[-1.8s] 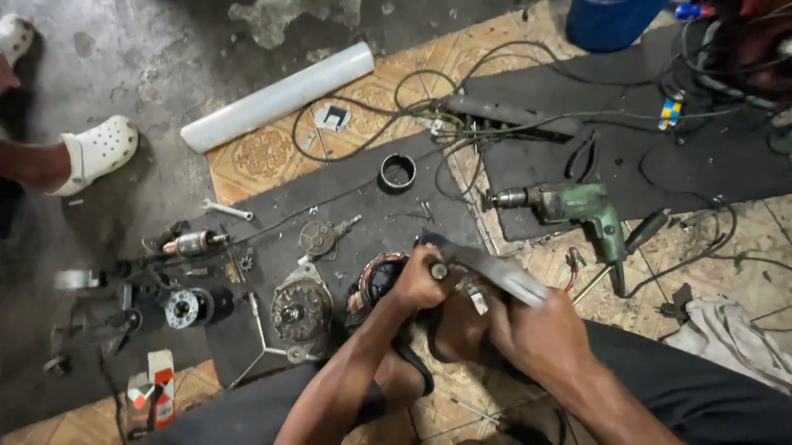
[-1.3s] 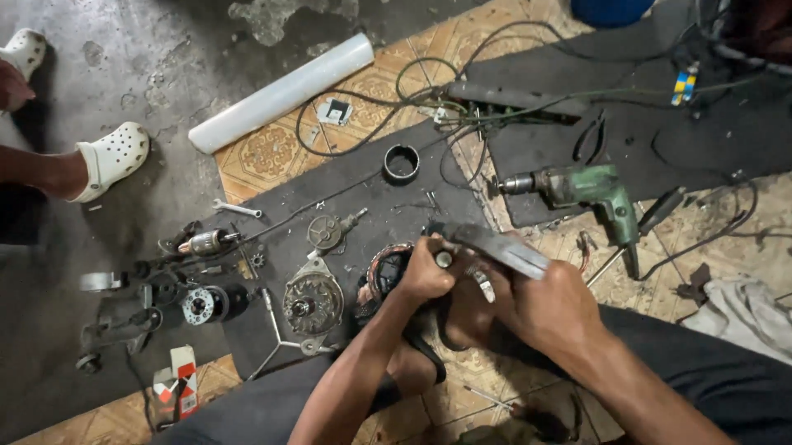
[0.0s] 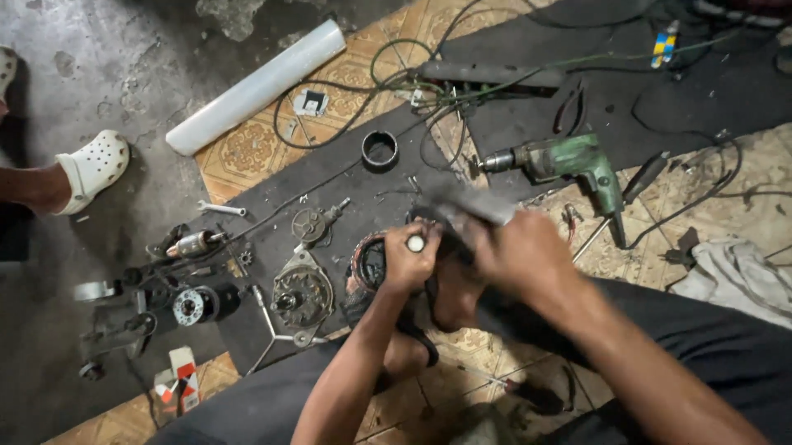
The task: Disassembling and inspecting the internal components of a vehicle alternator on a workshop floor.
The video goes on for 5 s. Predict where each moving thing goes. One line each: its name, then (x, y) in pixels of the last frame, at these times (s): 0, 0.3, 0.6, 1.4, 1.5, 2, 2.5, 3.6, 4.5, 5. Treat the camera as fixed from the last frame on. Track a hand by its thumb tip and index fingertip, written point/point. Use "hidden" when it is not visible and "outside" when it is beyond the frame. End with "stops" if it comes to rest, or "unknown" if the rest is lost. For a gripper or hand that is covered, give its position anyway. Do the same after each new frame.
claw hammer with black handle: (476, 205) (526, 164) (526, 165) (562, 243) stops
black screwdriver with metal cap: (415, 245) (419, 246) (403, 242) (399, 258) (392, 264) (406, 247) (408, 244) (414, 241) (403, 244) (409, 240)
alternator housing with copper stator: (377, 266) (377, 266) (377, 266) (377, 266) (392, 273) (392, 262) (397, 253) stops
left hand: (435, 226)/(429, 247) (437, 222)/(431, 249) (417, 215)/(420, 241) (420, 270)/(405, 247) (412, 273)/(401, 260) (426, 291)/(373, 248) (421, 285)/(365, 237) stops
right hand: (478, 225)/(458, 192) (505, 179)/(527, 203) (514, 178)/(532, 196) (446, 210)/(462, 190) (379, 242)/(407, 229) (428, 255)/(418, 244) (409, 247)/(424, 206) (420, 247)/(422, 218) (419, 253)/(403, 200) (409, 244)/(410, 211)

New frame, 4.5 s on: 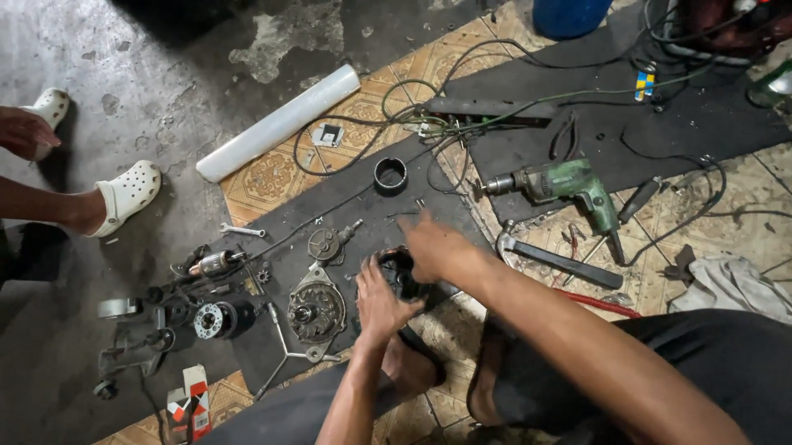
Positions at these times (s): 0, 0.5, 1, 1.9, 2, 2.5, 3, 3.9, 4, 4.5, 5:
alternator housing with copper stator: (397, 276) (397, 276) (396, 272) (395, 272) (395, 274) (393, 275) (392, 277) (392, 281) (392, 280) (390, 279) (384, 285)
left hand: (423, 306)/(375, 256) (423, 305)/(373, 255) (421, 301)/(373, 252) (420, 301)/(373, 253) (420, 304)/(373, 253) (419, 305)/(373, 253) (417, 305)/(371, 253) (417, 305)/(370, 255) (418, 306)/(369, 256) (425, 296)/(412, 277) (415, 285)/(406, 281)
right hand: (422, 266)/(408, 220) (413, 257)/(413, 230) (415, 262)/(411, 239) (414, 261)/(425, 256) (416, 268)/(417, 244) (415, 263)/(409, 232) (413, 266)/(409, 230) (399, 252)/(419, 251) (413, 266)/(424, 259) (407, 264)/(420, 253) (414, 261)/(423, 249)

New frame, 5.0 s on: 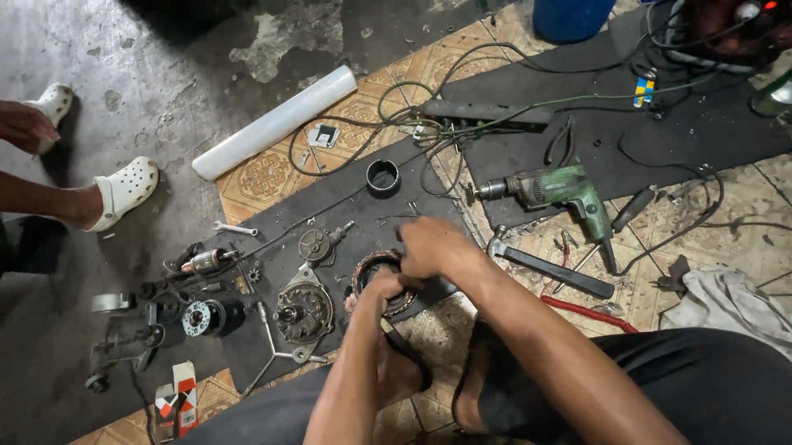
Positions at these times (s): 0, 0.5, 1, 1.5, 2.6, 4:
black screwdriver with metal cap: hidden hidden hidden hidden (473, 252) (486, 280)
left hand: (415, 284)/(406, 279) (411, 281)/(402, 281) (408, 272)/(408, 275) (410, 276)/(406, 277) (408, 284)/(398, 280) (388, 268)/(392, 265)
right hand: (409, 263)/(420, 251) (407, 267)/(419, 254) (409, 261)/(418, 252) (409, 254)/(418, 248) (490, 254)/(491, 243) (416, 273)/(416, 260)

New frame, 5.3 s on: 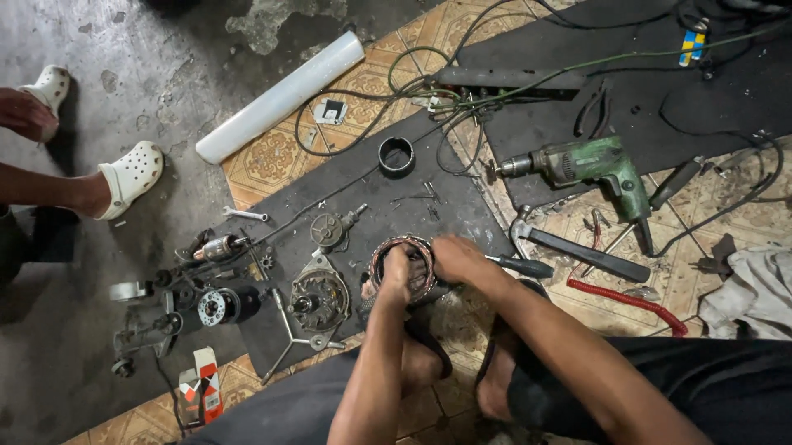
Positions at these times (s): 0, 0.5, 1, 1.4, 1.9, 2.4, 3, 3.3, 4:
right hand: (435, 264)/(443, 262) (441, 266)/(449, 257) (443, 265)/(448, 261) (438, 263)/(443, 256) (443, 265)/(444, 258) (443, 262)/(448, 256) (432, 261)/(439, 258) (433, 257)/(433, 249) (446, 258)/(449, 256)

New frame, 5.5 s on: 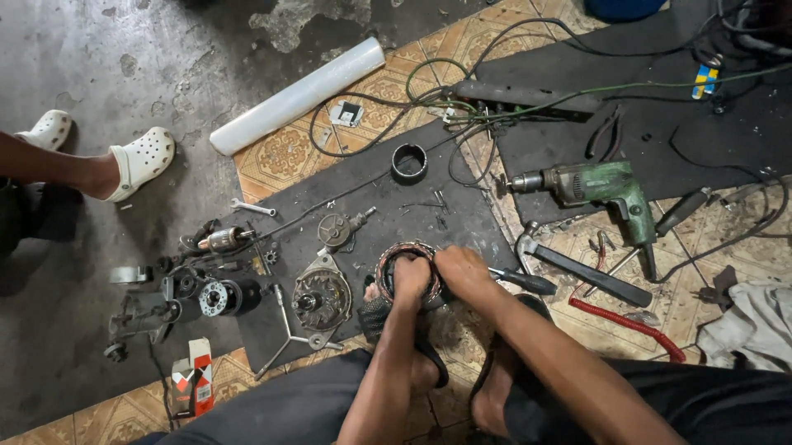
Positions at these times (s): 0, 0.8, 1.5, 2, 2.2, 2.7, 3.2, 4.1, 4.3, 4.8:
alternator housing with copper stator: (408, 276) (408, 274) (410, 275) (411, 271) (405, 275) (405, 275) (405, 275) (407, 274) (411, 273) (431, 270)
small metal screw: hidden hidden hidden hidden (441, 231) (409, 226) (409, 230) hidden hidden (483, 217)
left hand: (421, 262)/(422, 263) (422, 261)/(423, 262) (421, 263)/(421, 264) (428, 265)/(429, 265) (416, 249)/(411, 239) (402, 248)/(392, 249) (401, 244)/(394, 239) (434, 311)/(384, 248) (428, 311)/(385, 249) (421, 307)/(371, 277)
right hand: (444, 262)/(445, 266) (446, 277)/(453, 266) (445, 269)/(448, 269) (455, 253)/(459, 250) (447, 234)/(447, 225) (417, 244)/(414, 229) (422, 232)/(412, 222) (469, 238)/(471, 231) (468, 235)/(467, 230) (443, 269)/(461, 246)

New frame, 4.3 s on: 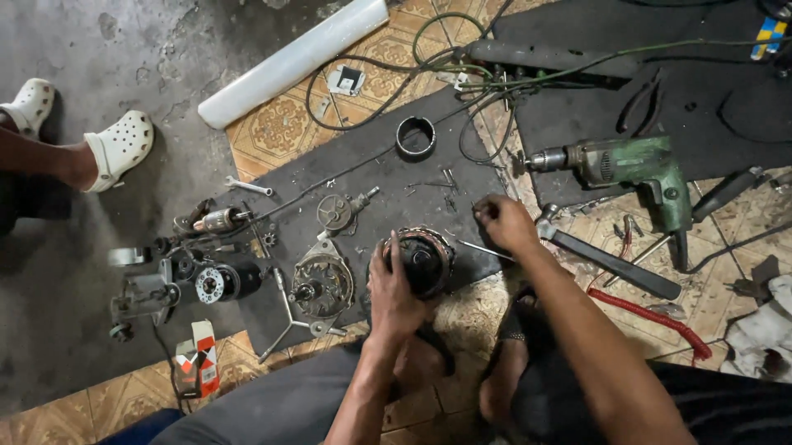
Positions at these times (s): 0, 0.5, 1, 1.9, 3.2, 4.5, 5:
alternator housing with copper stator: (420, 261) (440, 256) (441, 264) (475, 379) (465, 379) (457, 343) (457, 346)
left hand: (438, 303)/(392, 236) (430, 301)/(377, 266) (373, 322)/(385, 307) (382, 334)/(419, 303) (390, 340)/(414, 303) (376, 312)/(423, 295) (380, 330)/(415, 301)
right hand: (481, 218)/(479, 212) (455, 259)/(473, 232) (462, 275)/(467, 251) (508, 411)/(526, 313) (506, 410)/(514, 322) (496, 375)/(510, 328) (497, 367)/(507, 316)

